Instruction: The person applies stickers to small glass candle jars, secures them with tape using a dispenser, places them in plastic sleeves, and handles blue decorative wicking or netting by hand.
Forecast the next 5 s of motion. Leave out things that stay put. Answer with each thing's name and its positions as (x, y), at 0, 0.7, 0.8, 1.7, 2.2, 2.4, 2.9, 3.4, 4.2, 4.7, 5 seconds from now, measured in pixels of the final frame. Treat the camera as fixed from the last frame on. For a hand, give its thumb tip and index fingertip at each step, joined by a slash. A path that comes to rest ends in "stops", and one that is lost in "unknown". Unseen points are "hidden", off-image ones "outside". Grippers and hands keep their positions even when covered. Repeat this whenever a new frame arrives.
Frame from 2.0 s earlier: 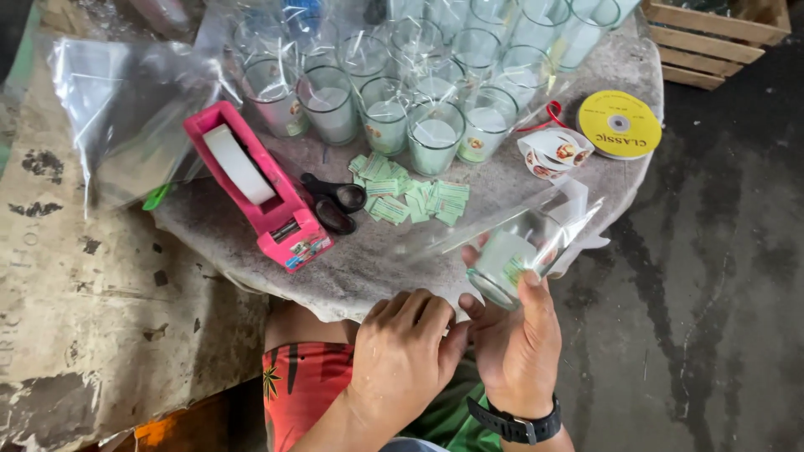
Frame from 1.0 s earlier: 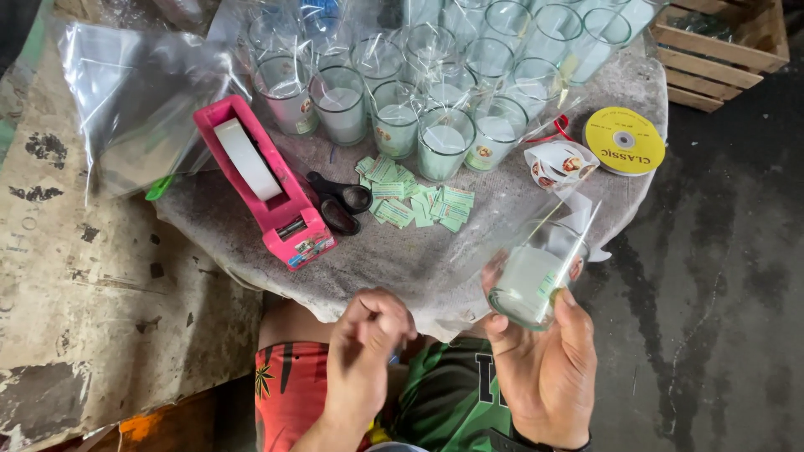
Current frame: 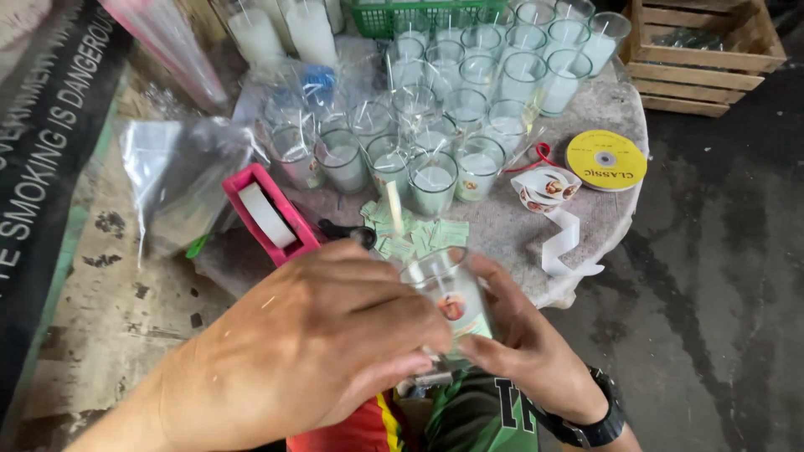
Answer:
small glass candle jar with stickers: (450, 305) (446, 364) (450, 364) (443, 370) (447, 343) (444, 341) (438, 345) (472, 321) (506, 319) (512, 330) (499, 324)
clear plastic wrapping sheet: (433, 291) (416, 421) (419, 423) (428, 410) (431, 365) (429, 361) (431, 355) (445, 298) (429, 284) (462, 255) (475, 310)
left hand: (430, 361)/(438, 336) (441, 352)/(439, 368) (435, 353)/(436, 368) (430, 353)/(442, 324) (426, 373)/(422, 327) (425, 382)/(419, 325) (455, 379)/(429, 289) (351, 349)/(379, 308) (295, 234)/(286, 227) (375, 221)/(349, 189) (390, 206)/(367, 178)
right hand: (456, 338)/(453, 254) (433, 389)/(416, 370) (430, 390)/(413, 368) (442, 389)/(405, 337) (442, 374)/(388, 297) (443, 377)/(388, 285) (429, 385)/(436, 257) (501, 358)/(446, 276) (563, 316)/(521, 300) (566, 313)/(483, 285) (551, 308)/(463, 282)

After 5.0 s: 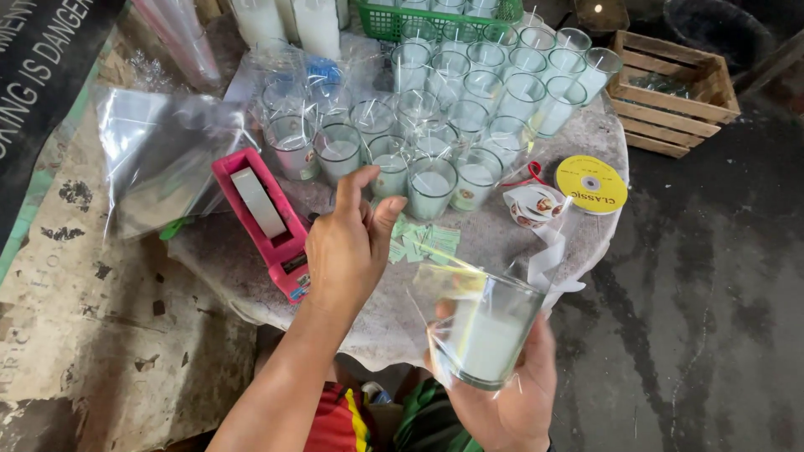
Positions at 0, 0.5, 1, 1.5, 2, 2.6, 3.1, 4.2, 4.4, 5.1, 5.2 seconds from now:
small glass candle jar with stickers: (494, 329) (508, 317) (486, 338) (476, 340) (460, 341) (463, 333) (475, 322) (355, 313) (359, 313) (437, 316) (441, 318)
clear plastic wrapping sheet: (471, 314) (511, 290) (453, 304) (461, 287) (462, 303) (477, 288) (482, 276) (362, 276) (364, 273) (440, 273) (443, 275)
left hand: (397, 203)/(372, 173) (391, 241)/(397, 214) (370, 233)/(353, 192) (400, 240)/(394, 217) (427, 251)/(411, 221) (454, 266)/(441, 235) (458, 332)/(434, 329) (280, 264)/(284, 270) (305, 298)/(302, 307) (277, 319)/(286, 325) (310, 331)/(317, 347)
right hand: (547, 316)/(461, 286) (560, 324)/(480, 271) (542, 339)/(462, 295) (535, 334)/(452, 290) (511, 326)/(443, 298) (471, 329)/(446, 283) (492, 324)/(466, 292) (359, 319)/(335, 276) (364, 320)/(340, 281) (443, 318)/(415, 286) (449, 322)/(419, 293)

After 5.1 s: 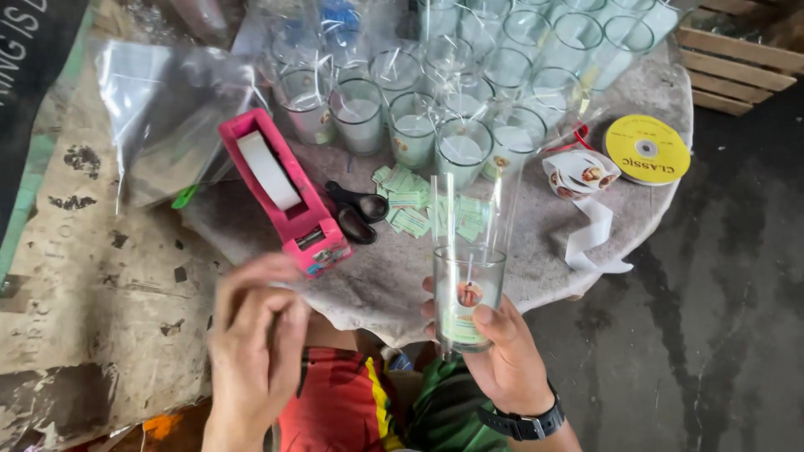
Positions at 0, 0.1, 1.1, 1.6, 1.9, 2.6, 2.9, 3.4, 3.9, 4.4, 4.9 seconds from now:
small glass candle jar with stickers: (467, 299) (472, 302) (498, 311) (516, 307) (519, 301) (513, 318) (508, 303) (458, 261) (474, 269) stops
clear plastic wrapping sheet: (472, 251) (476, 254) (505, 256) (526, 255) (527, 254) (502, 295) (490, 277) (453, 260) (462, 269) stops
left hand: (291, 302)/(302, 307) (327, 320)/(335, 335) (494, 327)/(437, 328) (445, 306)/(396, 301) (334, 271)/(314, 284) (496, 342)/(491, 292) (475, 317)/(484, 289) (335, 273)/(285, 243) (275, 240)/(292, 236) (293, 274)/(300, 277) (267, 280)/(270, 279)
right hand: (477, 305)/(443, 265) (484, 310)/(447, 273) (501, 344)/(491, 267) (549, 310)/(487, 279) (544, 306)/(526, 304) (502, 346)/(523, 284) (498, 320)/(518, 270) (422, 276)/(439, 211) (337, 352)/(305, 308) (326, 347)/(305, 288) (325, 340)/(303, 295)

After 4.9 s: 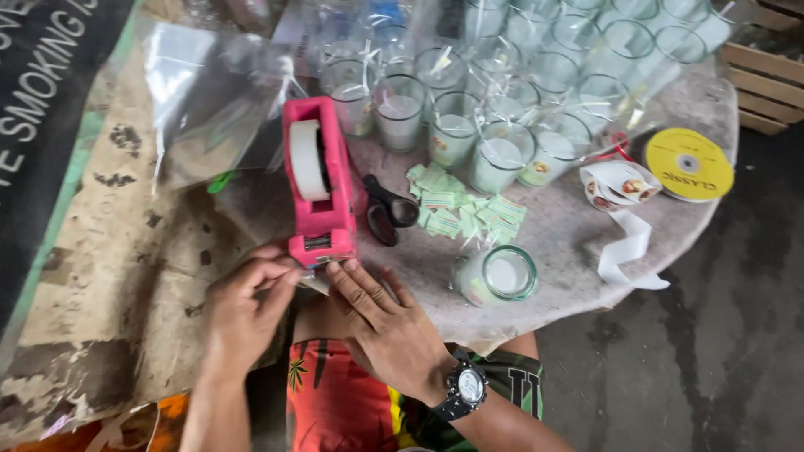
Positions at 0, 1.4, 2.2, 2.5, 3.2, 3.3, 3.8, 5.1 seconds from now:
small glass candle jar with stickers: (499, 275) (531, 273) (522, 274) (527, 276) (527, 276) (523, 275) (520, 283) (502, 254)
clear plastic wrapping sheet: (486, 274) (522, 276) (514, 277) (519, 279) (522, 279) (519, 278) (508, 286) (493, 256)
left hand: (294, 276)/(297, 275) (513, 303)/(528, 302) (537, 294)/(533, 295) (553, 298)/(544, 296) (552, 246)/(542, 245) (550, 247)/(536, 246) (534, 242)/(517, 244) (333, 230)/(332, 212)
right hand: (347, 339)/(329, 293) (522, 309)/(562, 240) (517, 298)/(541, 239) (521, 297)/(535, 244) (506, 304)/(537, 262) (504, 304)/(540, 266) (507, 308)/(526, 267) (447, 368)/(462, 334)

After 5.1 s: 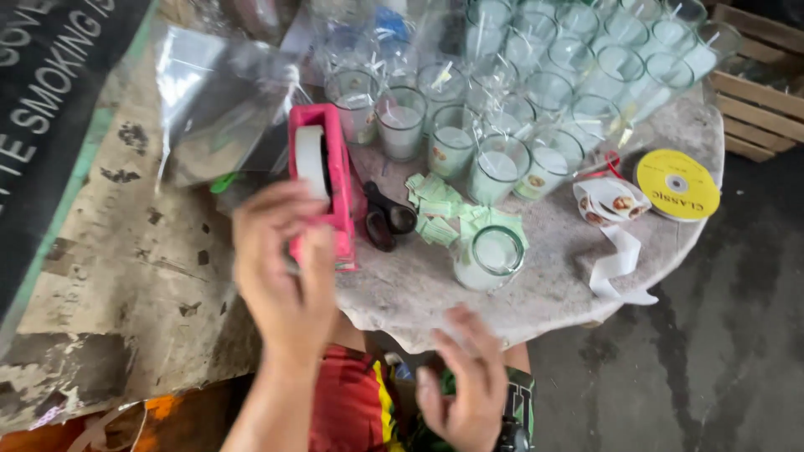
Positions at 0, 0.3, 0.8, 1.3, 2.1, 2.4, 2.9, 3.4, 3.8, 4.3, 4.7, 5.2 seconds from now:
small glass candle jar with stickers: (491, 256) (491, 256) (491, 256) (491, 256) (511, 255) (508, 256) (505, 255) (509, 253) (501, 253) (498, 256) (491, 262) (493, 260)
clear plastic wrapping sheet: (484, 257) (484, 257) (484, 257) (484, 257) (504, 261) (503, 261) (499, 260) (505, 259) (498, 258) (492, 261) stops
left hand: (322, 221)/(323, 205) (308, 207)/(314, 219) (311, 282)/(315, 297) (303, 308)/(306, 311) (503, 277)/(514, 277) (508, 274)/(515, 268) (518, 266)/(510, 260) (524, 232)/(522, 236) (513, 215)/(509, 222) (499, 200)/(487, 202) (526, 328)/(511, 290) (511, 299)/(489, 225)
right hand: (428, 362)/(443, 330) (335, 339)/(321, 298) (323, 329)/(315, 287) (405, 336)/(398, 311) (494, 308)/(523, 253) (508, 277)/(522, 258) (505, 276)/(519, 261) (498, 270)/(528, 217) (498, 266)/(519, 239) (501, 276)/(505, 229) (497, 290)/(497, 227) (491, 282)/(500, 229)

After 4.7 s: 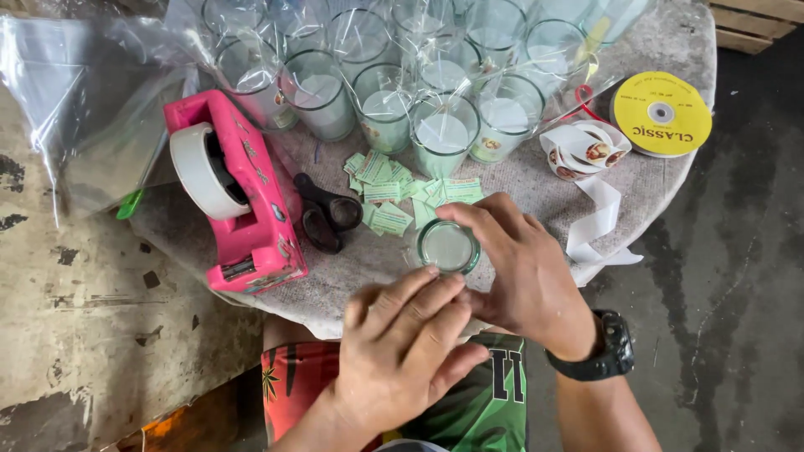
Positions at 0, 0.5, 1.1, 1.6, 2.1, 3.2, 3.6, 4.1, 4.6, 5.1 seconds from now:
small glass candle jar with stickers: (447, 250) (445, 253) (446, 255) (446, 256) (505, 293) (713, 233) (669, 26) (608, 39) (608, 37) (606, 32)
clear plastic wrapping sheet: (442, 254) (443, 260) (441, 263) (439, 262) (482, 286) outside outside (634, 11) (629, 13) (621, 11)
yellow ribbon spool: (661, 113) (661, 113) (661, 113) (661, 113) (661, 113) (661, 113) (661, 113) (661, 113) (661, 113) (647, 81)
left hand: (483, 344)/(463, 297) (457, 319)/(425, 222) (411, 339)/(374, 254) (430, 330)/(400, 280) (485, 342)/(452, 261) (415, 297)/(412, 276) (419, 292)/(415, 280) (423, 292)/(414, 278) (425, 288)/(417, 274) (425, 285)/(417, 272)
right hand: (453, 288)/(444, 213) (442, 286)/(450, 214) (447, 293)/(478, 219) (429, 285)/(451, 216) (502, 319)/(549, 253) (719, 270)/(712, 280) (656, 35)/(704, 24) (602, 54)/(629, 45) (596, 76)/(648, 17) (642, 104)/(661, 70)

